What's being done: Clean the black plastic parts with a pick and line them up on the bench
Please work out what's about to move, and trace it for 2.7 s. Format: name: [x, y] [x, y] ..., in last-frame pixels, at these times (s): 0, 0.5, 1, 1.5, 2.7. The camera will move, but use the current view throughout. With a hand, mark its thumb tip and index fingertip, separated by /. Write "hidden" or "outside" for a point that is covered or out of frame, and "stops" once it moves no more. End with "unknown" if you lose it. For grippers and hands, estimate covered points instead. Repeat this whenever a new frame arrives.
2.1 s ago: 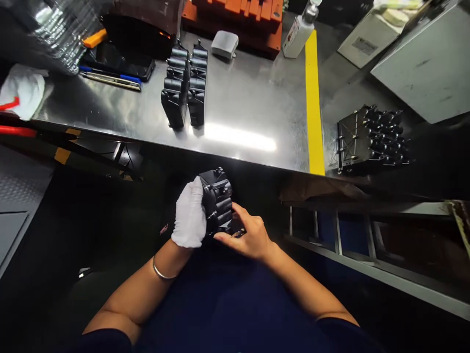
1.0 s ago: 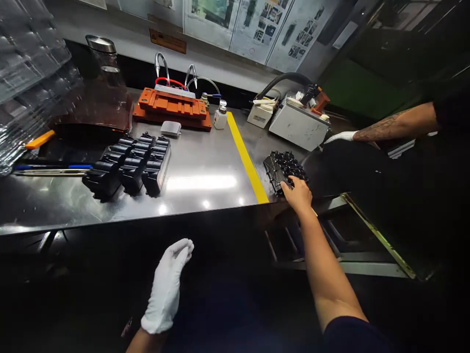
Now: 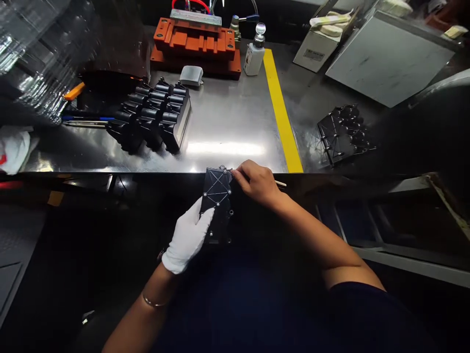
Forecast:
thin metal pick: [258, 177] [259, 174] [263, 184] [255, 186] [261, 188]
right hand: [233, 170]/[237, 175] [232, 168]/[239, 174] [235, 187]/[242, 191] stops

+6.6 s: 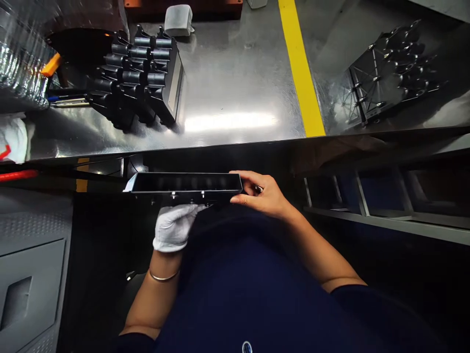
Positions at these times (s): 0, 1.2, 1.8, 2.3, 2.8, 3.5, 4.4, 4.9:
black ribbed plastic housing: [185, 186] [102, 197] [175, 195] [197, 190] [209, 224] [204, 239] [219, 209] [222, 203]
thin metal pick: [256, 188] [236, 195] [239, 182] [242, 206] [255, 169] [255, 175] [255, 175] [271, 188]
right hand: [228, 198]/[228, 176] [231, 190]/[233, 197] [230, 185]/[228, 188] [227, 216]/[222, 214] [242, 171]/[239, 173] [240, 188]/[237, 185] [244, 179]/[242, 187] [240, 212]/[260, 202]

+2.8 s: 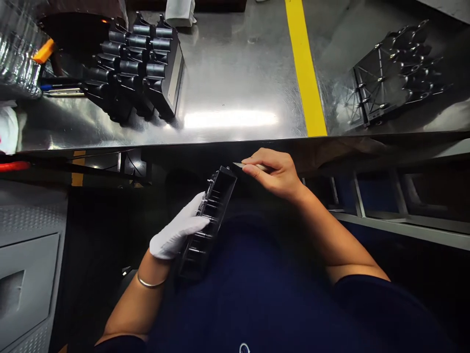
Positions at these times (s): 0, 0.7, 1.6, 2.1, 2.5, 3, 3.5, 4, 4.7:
black ribbed plastic housing: [208, 222] [201, 236] [218, 206] [221, 200] [224, 203] [214, 205] [220, 214] [216, 214] [216, 213]
thin metal pick: [256, 167] [256, 172] [256, 173] [271, 187] [269, 191] [267, 191] [259, 200] [254, 192] [256, 192]
left hand: [211, 216]/[218, 197] [205, 221]/[226, 222] [223, 205]/[216, 189] [223, 218]/[208, 190] [228, 222]/[214, 191] [211, 213]/[206, 194] [212, 222]/[219, 211] [213, 216]/[214, 206] [214, 210]/[217, 202]
right hand: [243, 168]/[240, 170] [240, 185]/[237, 183] [245, 177]/[242, 184] [240, 210]/[260, 200] [241, 217]/[264, 205] [247, 195]/[251, 202] [246, 206]/[261, 213] [237, 241]/[246, 209] [232, 231]/[249, 205]

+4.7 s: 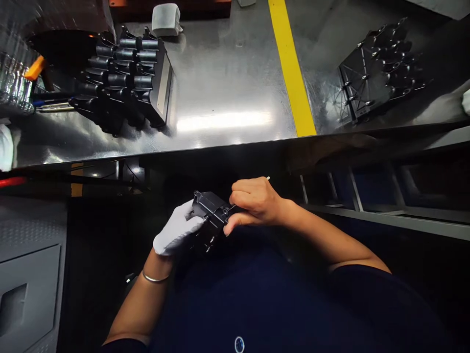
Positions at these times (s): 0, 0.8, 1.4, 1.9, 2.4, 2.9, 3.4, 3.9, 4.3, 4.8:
black ribbed plastic housing: [210, 218] [211, 220] [210, 206] [186, 196] [196, 203] stops
thin metal pick: [247, 196] [249, 197] [234, 205] [229, 189] [234, 193] [237, 195] [239, 200] [243, 215] [244, 209] [246, 201]
left hand: [207, 216]/[212, 206] [208, 216]/[213, 207] [210, 211]/[207, 191] [187, 196]/[189, 188] [195, 198]/[199, 192] [195, 200]/[200, 193] [197, 211]/[198, 204] [201, 214]/[204, 202] [201, 206]/[204, 202] [197, 199]/[204, 195]
right hand: [223, 236]/[241, 209] [224, 233]/[243, 211] [219, 216]/[230, 209] [219, 191]/[215, 197] [225, 194]/[223, 194] [229, 196]/[232, 198] [231, 198]/[232, 209] [228, 252]/[244, 229] [224, 236]/[241, 217] [226, 221]/[242, 216]

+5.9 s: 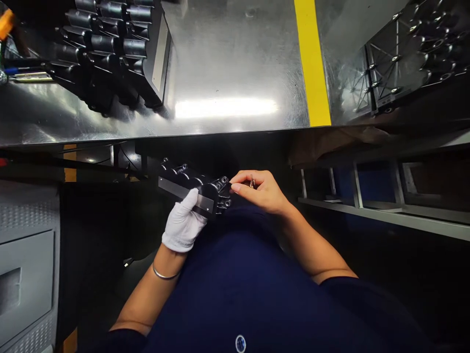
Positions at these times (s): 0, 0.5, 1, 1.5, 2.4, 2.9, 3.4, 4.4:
black ribbed plastic housing: [194, 188] [194, 193] [201, 196] [203, 198] [221, 209] [194, 191] [201, 196] [199, 196]
thin metal pick: [248, 183] [259, 170] [249, 202] [247, 184] [261, 206] [239, 183] [238, 187] [249, 193]
left hand: [195, 191]/[195, 175] [199, 196]/[196, 183] [206, 206]/[204, 186] [202, 195]/[206, 185] [214, 202]/[220, 196] [192, 195]/[197, 175] [193, 197]/[195, 181] [198, 198]/[202, 180]
right hand: [231, 186]/[231, 190] [248, 169]/[250, 172] [229, 233]/[249, 212] [240, 187]/[239, 193] [263, 221]/[270, 226] [228, 184]/[221, 188] [235, 181]/[226, 188] [235, 195]/[229, 196]

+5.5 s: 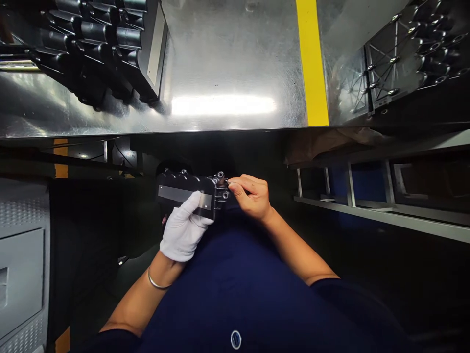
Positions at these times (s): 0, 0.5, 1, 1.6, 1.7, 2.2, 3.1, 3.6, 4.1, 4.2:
black ribbed plastic housing: [191, 194] [176, 193] [159, 192] [175, 189] [175, 191] [198, 198] [202, 194] [214, 195] [208, 219] [207, 219]
thin metal pick: [241, 187] [240, 197] [238, 196] [246, 190] [251, 193] [266, 193] [266, 194] [251, 198] [235, 187] [233, 192]
right hand: [229, 184]/[223, 187] [227, 195]/[223, 202] [223, 195]/[223, 205] [233, 186]/[230, 191] [229, 188]/[231, 195] [237, 221]/[251, 222] [243, 225]/[259, 223] [222, 218]/[213, 187] [229, 191]/[220, 193] [228, 197]/[217, 196]

